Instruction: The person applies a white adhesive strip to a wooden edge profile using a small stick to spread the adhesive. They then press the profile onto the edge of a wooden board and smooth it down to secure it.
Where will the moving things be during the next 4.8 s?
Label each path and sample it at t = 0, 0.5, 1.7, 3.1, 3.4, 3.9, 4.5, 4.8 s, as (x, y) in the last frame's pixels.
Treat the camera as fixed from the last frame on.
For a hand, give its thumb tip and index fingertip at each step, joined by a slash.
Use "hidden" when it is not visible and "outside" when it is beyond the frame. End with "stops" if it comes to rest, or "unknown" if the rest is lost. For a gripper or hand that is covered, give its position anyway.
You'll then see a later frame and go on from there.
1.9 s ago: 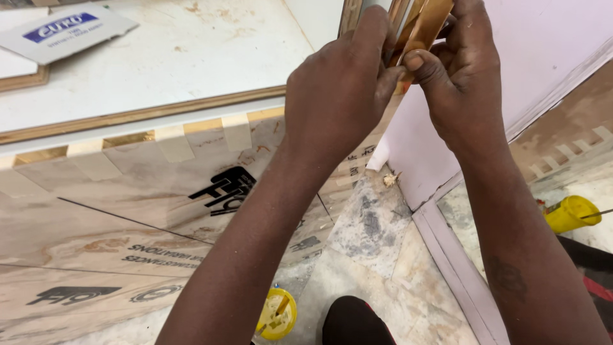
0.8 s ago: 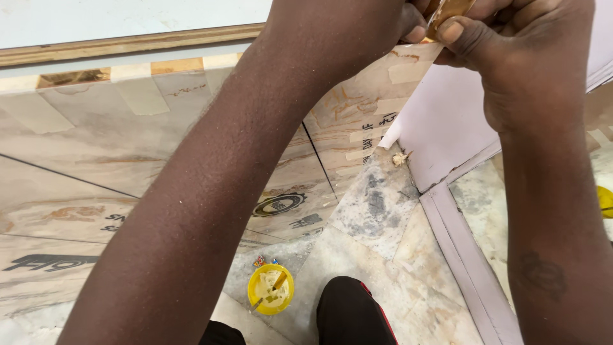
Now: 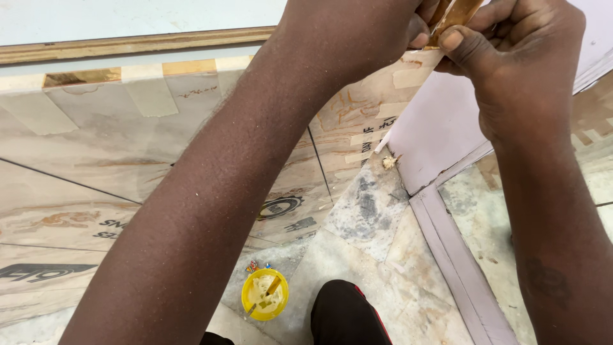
gold edge profile strip: (458, 13) (462, 13) outside outside outside outside outside outside
left hand: (422, 22)/(411, 18) (420, 26)/(419, 17) (417, 20)/(417, 7) outside/(586, 102) (493, 93)/(477, 61) (457, 33)/(429, 14) (456, 37)/(428, 14) (454, 43)/(424, 19)
right hand: (439, 27)/(459, 27) (442, 28)/(467, 29) (464, 39)/(475, 37) outside outside (455, 1)/outside outside outside

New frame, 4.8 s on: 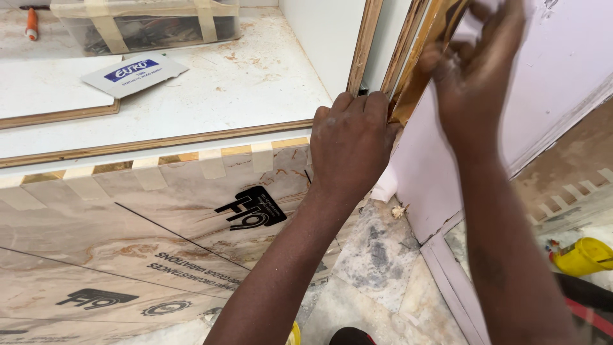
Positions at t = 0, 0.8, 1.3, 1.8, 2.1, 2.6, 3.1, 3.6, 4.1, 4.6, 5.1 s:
gold edge profile strip: (428, 43) (435, 33) (437, 31) (425, 62) (418, 78) (423, 81) (423, 71) (421, 58) (423, 26) (437, 1) outside
left hand: (402, 128)/(379, 117) (400, 128)/(380, 115) (398, 130)/(378, 117) (416, 92)/(386, 99) (413, 91)/(390, 80) (406, 113)/(386, 101) (394, 140)/(386, 105) (388, 137)/(382, 124) (402, 85)/(378, 62) (410, 73)/(392, 36) (412, 72)/outside
right hand: (414, 84)/(489, 21) (443, 34)/outside (426, 68)/outside (400, 113)/(438, 66) (396, 129)/(423, 86) (400, 136)/(420, 93) (414, 123)/(418, 103) (402, 115)/(409, 104) (409, 62)/(464, 11) outside outside

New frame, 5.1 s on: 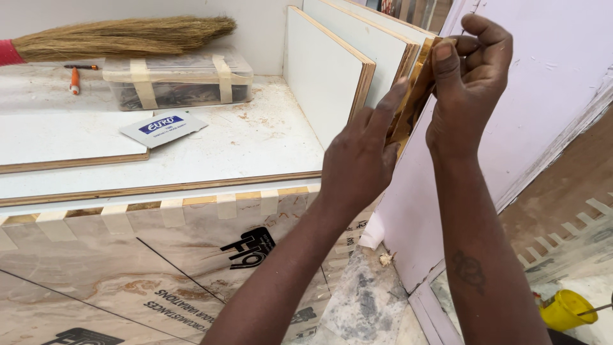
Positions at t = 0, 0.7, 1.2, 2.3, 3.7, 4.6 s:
gold edge profile strip: (415, 98) (417, 104) (416, 95) (410, 140) (423, 101) (424, 99)
left hand: (398, 143)/(397, 80) (399, 118)/(416, 66) (385, 141)/(396, 121) (374, 180)/(370, 172) (378, 173)/(372, 171) (404, 117)/(398, 120)
right hand: (442, 44)/(465, 28) (437, 55)/(452, 38) (426, 84)/(455, 55) (389, 182)/(421, 141) (386, 175)/(436, 126) (389, 176)/(426, 128)

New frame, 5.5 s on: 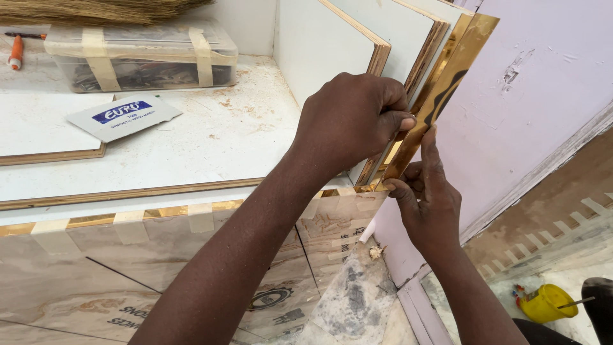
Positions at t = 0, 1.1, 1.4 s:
gold edge profile strip: (441, 94) (432, 107) (432, 119)

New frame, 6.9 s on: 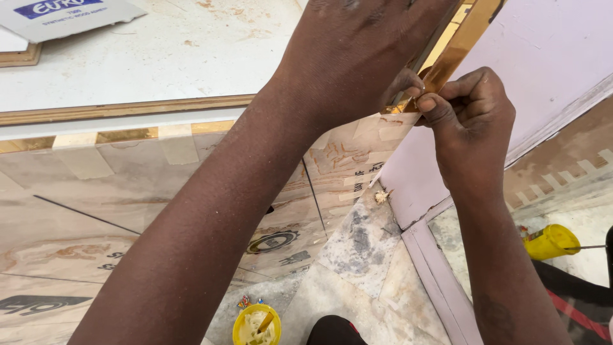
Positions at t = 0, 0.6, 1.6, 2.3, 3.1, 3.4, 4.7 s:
gold edge profile strip: (463, 40) outside outside outside (472, 8) (465, 18) (411, 80)
right hand: (419, 93)/(442, 102) (414, 95)/(447, 75) (410, 97)/(497, 14) (413, 98)/(497, 13) (412, 94)/(493, 25) (408, 94)/(493, 27) (413, 105)/(456, 49)

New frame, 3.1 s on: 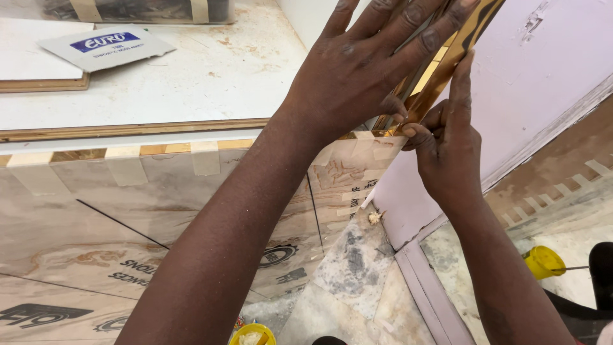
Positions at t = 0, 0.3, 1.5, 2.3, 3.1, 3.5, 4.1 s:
gold edge profile strip: (454, 53) (449, 60) (406, 109) (436, 83) (432, 84) (433, 82) (431, 75)
left hand: (401, 123)/(457, 22) (418, 118)/(455, 21) unknown
right hand: (407, 121)/(472, 66) (403, 121)/(471, 68) (408, 130)/(443, 84) (415, 132)/(468, 86) (418, 133)/(467, 81) (431, 137)/(448, 94) (422, 145)/(445, 108)

